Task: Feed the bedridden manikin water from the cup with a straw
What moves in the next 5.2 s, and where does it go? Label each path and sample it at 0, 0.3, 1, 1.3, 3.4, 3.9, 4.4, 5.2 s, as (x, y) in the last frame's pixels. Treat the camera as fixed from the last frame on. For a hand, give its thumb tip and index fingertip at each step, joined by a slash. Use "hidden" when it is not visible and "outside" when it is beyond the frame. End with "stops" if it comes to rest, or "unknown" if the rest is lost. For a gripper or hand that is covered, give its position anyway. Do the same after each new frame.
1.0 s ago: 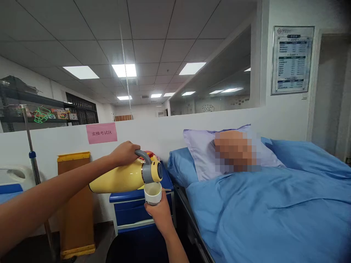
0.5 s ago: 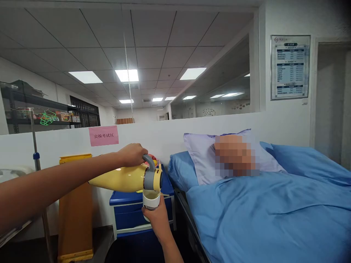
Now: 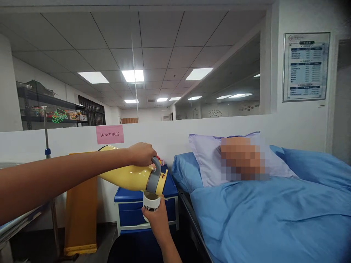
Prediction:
white cup with straw: (151, 205) (150, 205) (147, 206) (146, 207) hidden hidden (176, 192) (260, 191)
yellow cloth: hidden hidden hidden hidden (147, 178) (149, 180) (165, 187) (218, 198)
left hand: (155, 162)/(150, 161) (156, 163)/(151, 160) (158, 162)/(153, 161) (158, 162)/(152, 161) (128, 168)/(121, 165) (154, 185)/(154, 178) (165, 185)/(169, 188) (207, 190)/(219, 193)

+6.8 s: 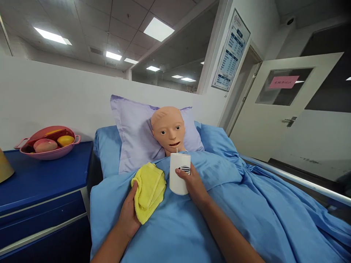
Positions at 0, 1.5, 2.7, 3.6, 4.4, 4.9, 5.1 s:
white cup with straw: (180, 173) (179, 174) (180, 175) (195, 169) (194, 169) stops
yellow cloth: (149, 190) (149, 191) (149, 192) (178, 148) (174, 150) (175, 145) (170, 153)
left hand: (137, 183)/(150, 179) (138, 184)/(151, 179) (141, 185)/(150, 181) (181, 157)/(189, 149) (175, 160)/(184, 154) (181, 155)/(190, 149) (173, 162)/(179, 153)
right hand: (176, 168)/(177, 162) (176, 170)/(176, 164) (175, 173)/(178, 162) (193, 162)/(196, 158) (191, 162)/(194, 159) (189, 163)/(193, 158) (187, 164)/(192, 157)

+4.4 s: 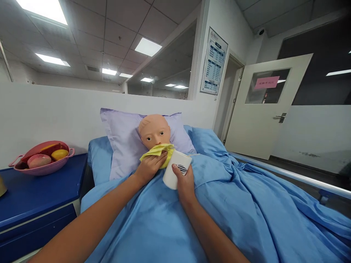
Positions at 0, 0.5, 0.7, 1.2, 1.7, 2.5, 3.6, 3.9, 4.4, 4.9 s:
white cup with straw: (177, 170) (176, 171) (175, 170) (168, 175) (163, 177) stops
yellow cloth: (159, 154) (159, 149) (156, 157) (142, 174) (139, 194) stops
left hand: (161, 164)/(169, 157) (165, 158)/(173, 151) (159, 165)/(165, 157) (140, 171)/(140, 162) (132, 188)/(142, 185) (132, 192)/(140, 187) stops
right hand: (173, 164)/(178, 161) (172, 165)/(178, 160) (170, 166)/(177, 159) (163, 173)/(168, 164) (157, 176)/(161, 166) (158, 174)/(161, 166) stops

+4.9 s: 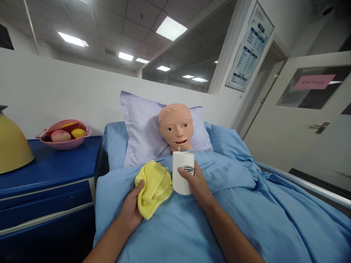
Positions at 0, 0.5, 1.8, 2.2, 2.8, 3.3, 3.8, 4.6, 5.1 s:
white cup with straw: (183, 172) (184, 172) (203, 169) (202, 167) (201, 167) (199, 166) (199, 167) (197, 167) (195, 172)
yellow cloth: (154, 187) (154, 187) (199, 137) (184, 146) (189, 136) (181, 148) (183, 141) (182, 142) (157, 164)
left hand: (146, 181)/(153, 177) (146, 182)/(153, 178) (194, 146)/(203, 140) (186, 159)/(191, 155) (198, 150)/(202, 150) (182, 157)/(189, 156) (190, 152)/(195, 149) (190, 155)/(196, 149) (146, 165)/(155, 162)
right hand: (179, 166)/(181, 159) (178, 166)/(181, 160) (202, 159)/(207, 158) (204, 158)/(206, 157) (201, 158)/(204, 157) (199, 158)/(202, 156) (199, 158)/(202, 157) (197, 158)/(200, 156) (187, 164)/(195, 161)

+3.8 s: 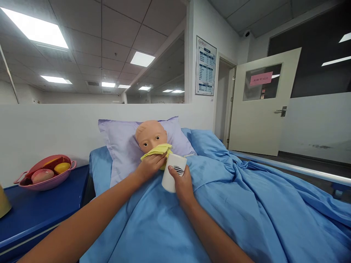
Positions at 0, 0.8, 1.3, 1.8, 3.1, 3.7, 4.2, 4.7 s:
white cup with straw: (174, 173) (173, 174) (171, 179) hidden (54, 188) stops
yellow cloth: (157, 153) (156, 155) (138, 180) (15, 229) (33, 209) (32, 208) (25, 212) (25, 212)
left hand: (165, 162)/(169, 158) (165, 164)/(169, 158) (128, 184)/(137, 179) (11, 225)/(19, 219) (23, 208)/(35, 196) (21, 209)/(33, 203) outside outside
right hand: (170, 165)/(175, 163) (169, 166)/(175, 163) (161, 174)/(172, 169) unknown

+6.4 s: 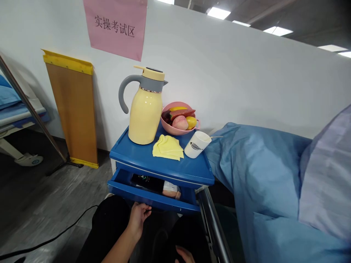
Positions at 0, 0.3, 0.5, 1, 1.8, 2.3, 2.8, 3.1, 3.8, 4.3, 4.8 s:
yellow thermos jug with grey handle: (146, 109) (146, 109) (146, 109) (146, 109) (145, 116) (146, 119) (152, 122) (166, 127) (178, 124) (177, 118) (178, 117)
blue cabinet top drawer: (152, 199) (153, 192) (155, 182) (159, 180) stops
left hand: (147, 206)/(144, 204) (149, 199)/(145, 198) (150, 192)/(147, 190) (147, 194)/(146, 191) (126, 97)/(118, 90) (127, 87)/(124, 102) (159, 71)/(151, 90) (191, 88)/(179, 97) (212, 105)/(199, 107) (217, 106)/(206, 107) (219, 107)/(209, 106)

